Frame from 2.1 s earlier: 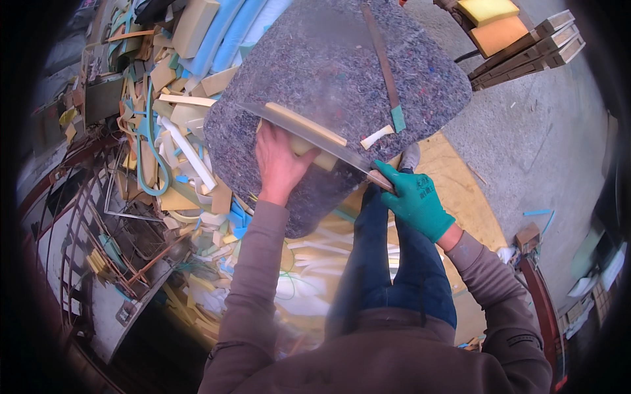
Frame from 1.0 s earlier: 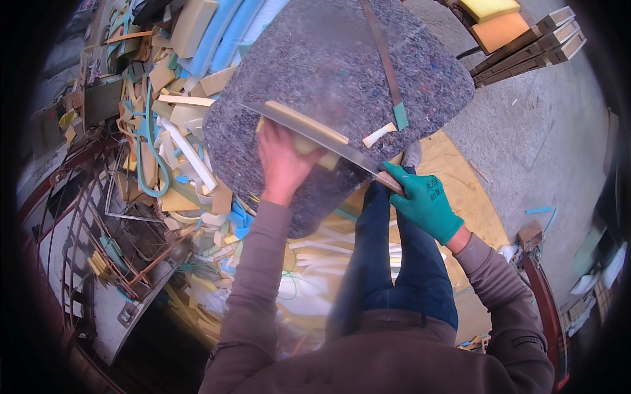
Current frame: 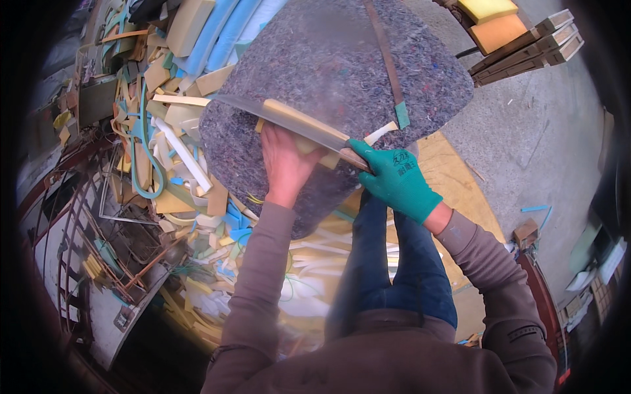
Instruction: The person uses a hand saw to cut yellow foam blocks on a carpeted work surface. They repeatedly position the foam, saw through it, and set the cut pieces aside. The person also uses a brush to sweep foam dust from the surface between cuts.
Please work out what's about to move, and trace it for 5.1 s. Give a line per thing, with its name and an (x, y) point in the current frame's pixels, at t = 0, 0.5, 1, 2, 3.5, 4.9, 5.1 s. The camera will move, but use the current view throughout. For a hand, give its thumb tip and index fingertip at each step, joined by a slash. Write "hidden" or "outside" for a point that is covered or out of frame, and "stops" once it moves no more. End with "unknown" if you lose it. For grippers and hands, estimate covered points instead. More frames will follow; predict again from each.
large wooden-handled cleaver: (294, 124) (296, 125) (299, 127) (361, 160) (423, 59) (422, 74) (422, 74)
thin saw blade with green grip: (388, 61) (388, 61) (388, 61) (388, 61) (388, 61) (345, 114) (335, 128)
left hand: (325, 148)/(283, 113) (326, 148)/(279, 110) (324, 150)/(279, 109) (324, 152)/(277, 110) (346, 133)/(331, 119) (327, 149)/(311, 148) (327, 159)/(315, 155)
right hand: (366, 174)/(352, 141) (368, 180)/(356, 147) (368, 181)/(359, 147) (428, 217)/(420, 186) (455, 135)/(457, 107) (383, 170)/(377, 163) (373, 167)/(370, 168)

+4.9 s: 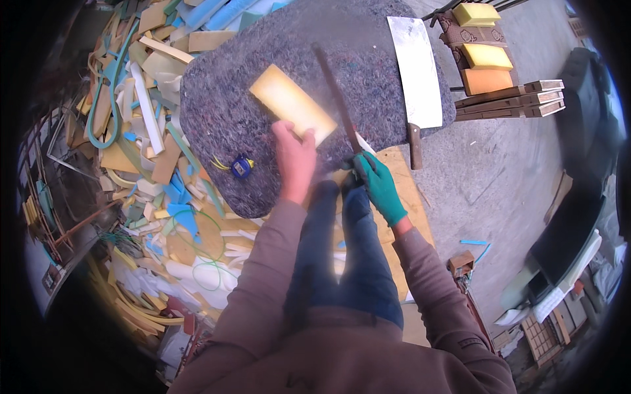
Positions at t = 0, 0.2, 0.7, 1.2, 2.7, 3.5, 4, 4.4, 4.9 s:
yellow foam block: (293, 106) (293, 112) (295, 112) (300, 114) (306, 126) (306, 131) stops
thin saw blade with green grip: (338, 103) (323, 113) (315, 111) (322, 118) (322, 137) (315, 132) (315, 131) (316, 133) (320, 142)
left hand: (309, 131)/(293, 126) (305, 141)/(294, 134) (316, 140)/(305, 118) (298, 127)/(281, 109) (327, 156)/(306, 120) (309, 126)/(294, 92) stops
right hand: (358, 164)/(351, 158) (348, 160)/(343, 161) (347, 156)/(348, 143) (348, 168)/(351, 163) (337, 178)/(340, 167) (335, 176)/(334, 167) (335, 178)/(334, 168) (337, 180)/(336, 169) (339, 185)/(338, 175)

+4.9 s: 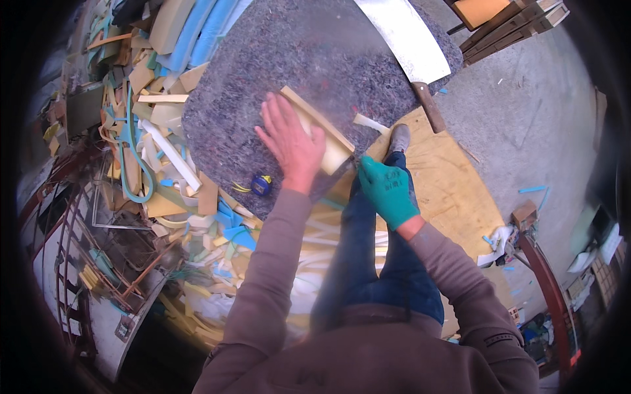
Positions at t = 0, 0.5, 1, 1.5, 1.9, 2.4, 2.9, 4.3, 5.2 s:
left hand: (313, 125)/(279, 95) (314, 126)/(280, 95) (315, 127)/(281, 96) (314, 126)/(283, 95) (315, 126)/(283, 95) (317, 127)/(285, 97) (317, 127)/(284, 96) (322, 130)/(287, 101) (326, 134)/(291, 105)
right hand: (365, 172)/(360, 162) (367, 179)/(366, 171) (364, 174)/(360, 166) (367, 176)/(366, 162) (368, 177)/(361, 156) (367, 176)/(364, 162) (366, 175)/(362, 160) (373, 182)/(371, 168) (371, 179)/(364, 161)

